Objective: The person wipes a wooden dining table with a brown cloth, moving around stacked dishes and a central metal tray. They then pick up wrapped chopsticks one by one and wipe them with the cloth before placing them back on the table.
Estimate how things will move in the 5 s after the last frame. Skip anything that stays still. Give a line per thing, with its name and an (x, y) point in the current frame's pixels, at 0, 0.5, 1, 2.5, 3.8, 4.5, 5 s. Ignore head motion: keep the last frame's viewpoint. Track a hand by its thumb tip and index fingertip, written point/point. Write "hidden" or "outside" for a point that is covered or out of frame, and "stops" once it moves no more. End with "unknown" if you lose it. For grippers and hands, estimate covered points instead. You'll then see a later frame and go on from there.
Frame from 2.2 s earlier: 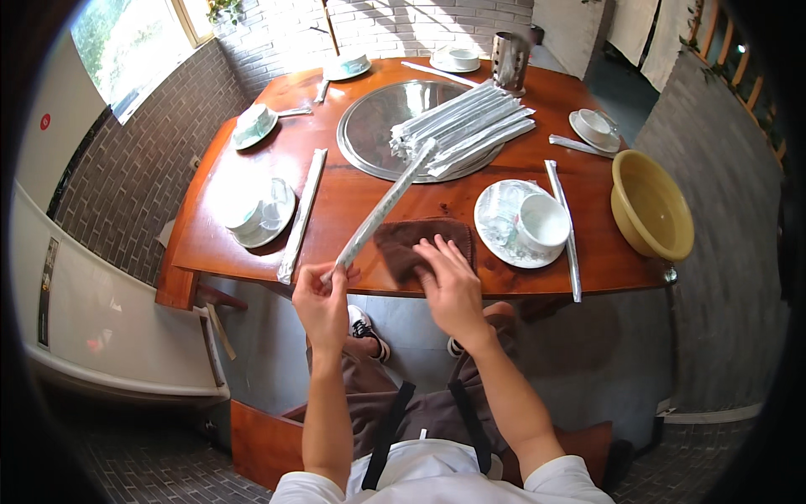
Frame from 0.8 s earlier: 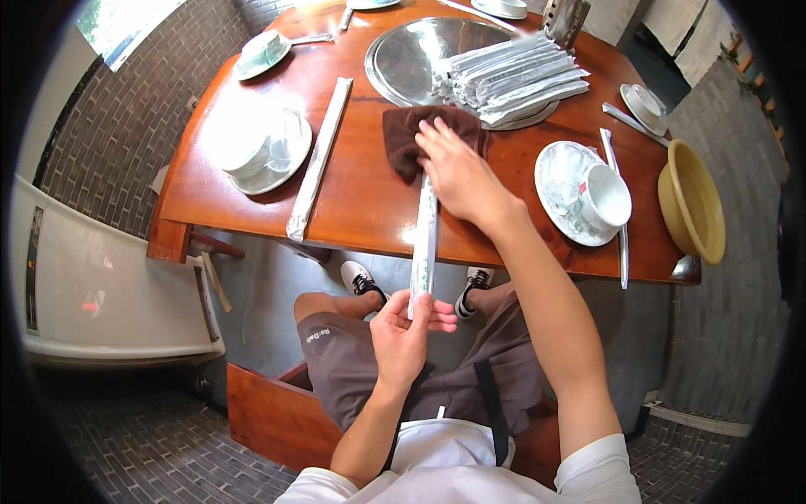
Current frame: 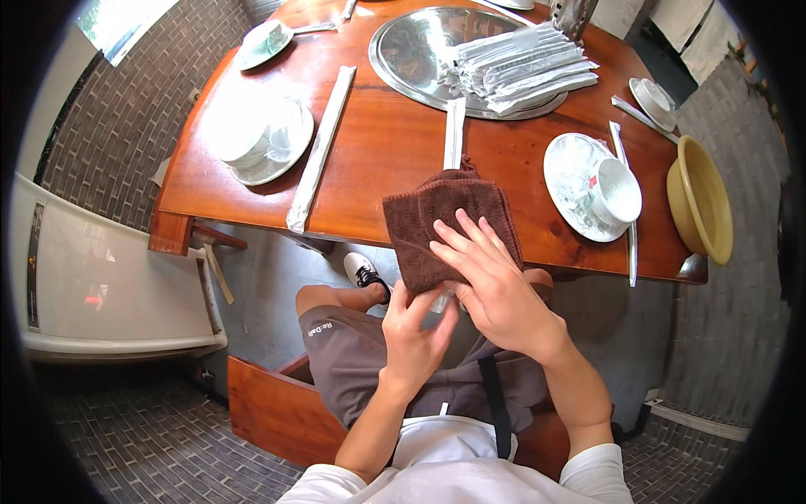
brown cloth: (450, 227) (444, 215) (451, 119) (444, 125) (442, 130) (480, 179) (475, 187)
wrapped chopsticks: (448, 202) (448, 201) (446, 208) (444, 203) (442, 210) (384, 119) (327, 145)
left hand: (441, 301)/(442, 281) (437, 294)/(454, 297) (435, 293)/(453, 297) (434, 284)/(451, 288) (430, 309)/(430, 282) (356, 227)/(363, 217) (316, 219)/(314, 206)
right hand: (450, 283)/(436, 244) (440, 259)/(435, 217) (436, 134)/(439, 113) (431, 145)/(431, 119) (433, 153)/(430, 132) (512, 172)/(499, 161) (507, 185)/(489, 174)

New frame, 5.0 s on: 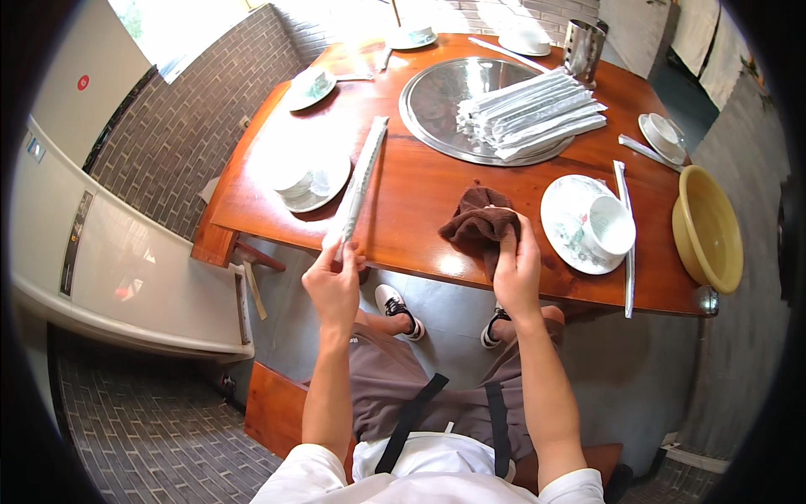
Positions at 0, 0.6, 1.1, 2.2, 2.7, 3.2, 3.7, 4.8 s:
brown cloth: (480, 224) (478, 225) (477, 222) (477, 221) (475, 203) (447, 254) (451, 163) (456, 203)
wrapped chopsticks: hidden hidden hidden (465, 123) (447, 230) (457, 234) stops
left hand: (348, 244)/(347, 234) (450, 444)/(458, 442) (424, 497)/(431, 499) (411, 175)/(423, 184) (435, 301)/(450, 295) (444, 307)/(457, 314) (444, 305)/(458, 304) (445, 305)/(460, 312)
right hand: (506, 223)/(493, 213) (506, 224)/(492, 215) (501, 224)/(493, 213) (498, 222)/(493, 208) (497, 218)/(489, 196) (447, 295)/(435, 264) (444, 181)/(440, 163) (445, 232)/(446, 202)

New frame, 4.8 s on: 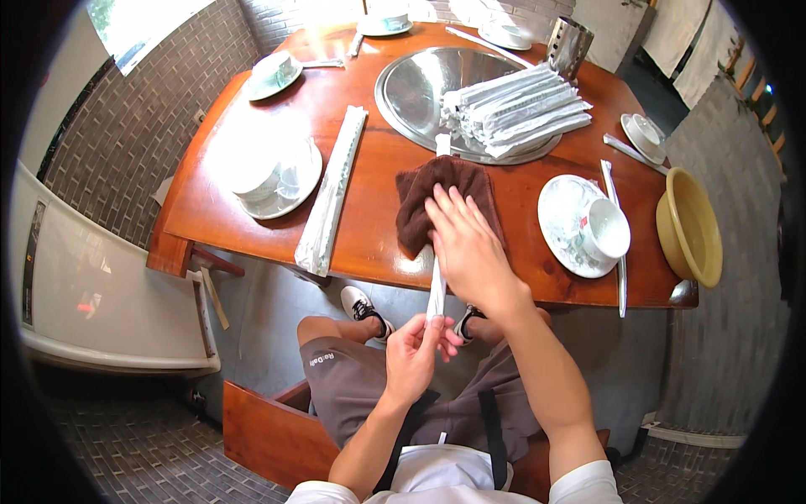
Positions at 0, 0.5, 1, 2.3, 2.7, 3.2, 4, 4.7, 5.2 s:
brown cloth: (445, 204) (446, 150) (463, 203) (462, 208) (463, 205) (475, 217) (444, 165) (445, 242) (440, 161)
wrapped chopsticks: (442, 239) (442, 227) (345, 199) hidden hidden hidden hidden hidden hidden
wrapped chopsticks: hidden hidden hidden (502, 73) (392, 174) (443, 235) (446, 237) (436, 230) (438, 237)
left hand: (437, 316)/(452, 322) (439, 307)/(451, 302) (340, 274)/(345, 264) (456, 79)/(452, 76) (335, 258)/(340, 257) (428, 314)/(429, 308) (435, 310)/(444, 307) (420, 303)/(438, 302) (435, 312)/(446, 297)
right hand: (433, 236)/(433, 202) (472, 155)/(461, 146) (493, 209)/(478, 192) (472, 219)/(466, 197) (495, 205)/(482, 191) (497, 240)/(488, 211) (445, 180)/(434, 165) (445, 289)/(425, 259) (438, 179)/(423, 163)

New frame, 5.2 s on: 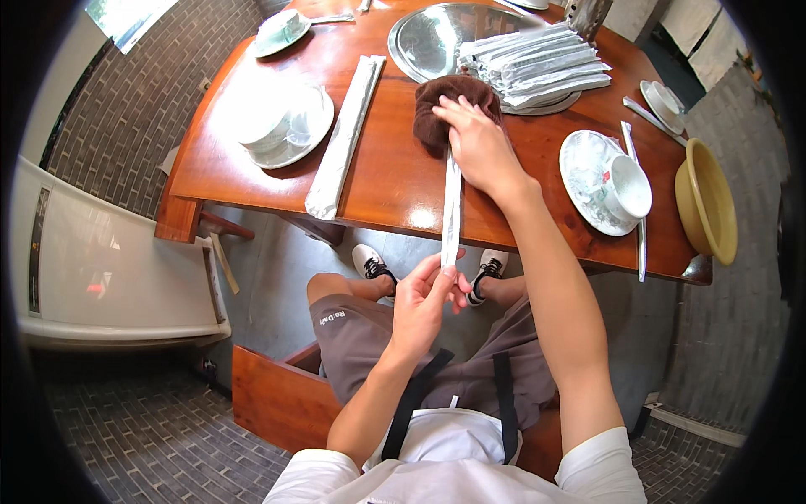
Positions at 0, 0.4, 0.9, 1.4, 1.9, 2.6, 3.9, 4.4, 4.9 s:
brown cloth: (455, 111) (453, 112) (455, 181) (449, 105) (466, 173) (444, 100) (488, 174) (485, 171) (481, 166)
wrapped chopsticks: (453, 186) (452, 182) (449, 173) (451, 182) (444, 181) (437, 178) hidden hidden hidden
wrapped chopsticks: hidden hidden hidden hidden hidden hidden (526, 44) (539, 60) (417, 163)
left hand: (451, 265)/(462, 251) (455, 258)/(458, 246) (450, 260)/(456, 253) (461, 258)/(446, 240) (439, 250)/(450, 245) (429, 255)/(434, 248) (501, 75)/(492, 67) (482, 71)/(472, 63) (399, 258)/(393, 262)
right hand: (453, 128)/(437, 113) (481, 121)/(463, 103) (457, 224)/(435, 195) (453, 117)/(436, 103) (489, 208)/(470, 179) (449, 112)/(433, 98) (469, 202)/(464, 178) (466, 204)/(463, 174) (509, 189)/(509, 163)

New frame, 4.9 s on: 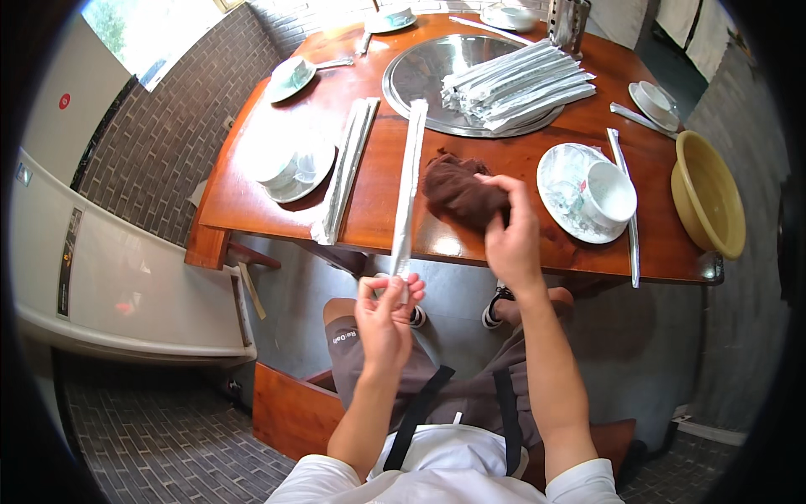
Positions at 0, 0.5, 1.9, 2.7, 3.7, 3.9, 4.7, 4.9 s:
brown cloth: (463, 190) (486, 195) (435, 134) (430, 180) (463, 190) stops
wrapped chopsticks: (408, 192) (445, 203) (443, 210) (439, 207) (360, 184) (361, 179) stops
left hand: (395, 277)/(390, 281) (438, 277)/(434, 280) (440, 267)/(443, 262) (436, 287)/(434, 263) (341, 240)/(341, 241) (344, 237)/(327, 253) (479, 88)/(477, 82) (452, 82)/(450, 83)
right hand: (492, 209)/(488, 185) (512, 218)/(494, 185) (438, 148)/(438, 134) (436, 206)/(433, 187) (483, 199)/(480, 182) (479, 201)/(476, 183) (467, 205)/(470, 183) (473, 201)/(474, 181)

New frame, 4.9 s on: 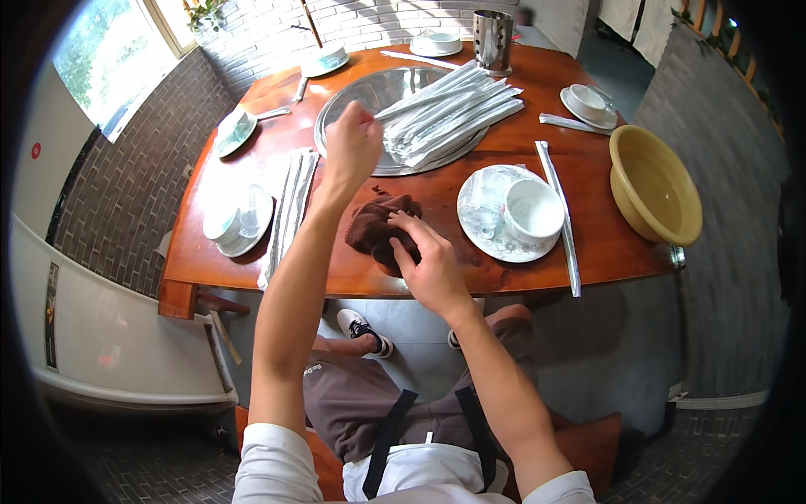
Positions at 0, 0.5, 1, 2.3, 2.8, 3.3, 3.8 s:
brown cloth: (384, 228) (418, 207) (361, 275) (361, 265) (363, 183) (391, 221) (386, 229)
wrapped chopsticks: (423, 101) (353, 244) (371, 240) (369, 249) (371, 255) (341, 250) (295, 230)
left hand: (368, 125)/(367, 126) (340, 321)/(337, 323) (371, 310)/(378, 309) (375, 323)/(369, 306) (378, 327)/(374, 313) (326, 309)/(322, 306) (292, 289)/(282, 281)
right hand: (395, 241)/(394, 221) (431, 220)/(430, 199) (374, 307)/(357, 288) (374, 303)/(360, 283) (369, 197)/(366, 185) (409, 214)/(400, 203) (405, 236)/(396, 223)

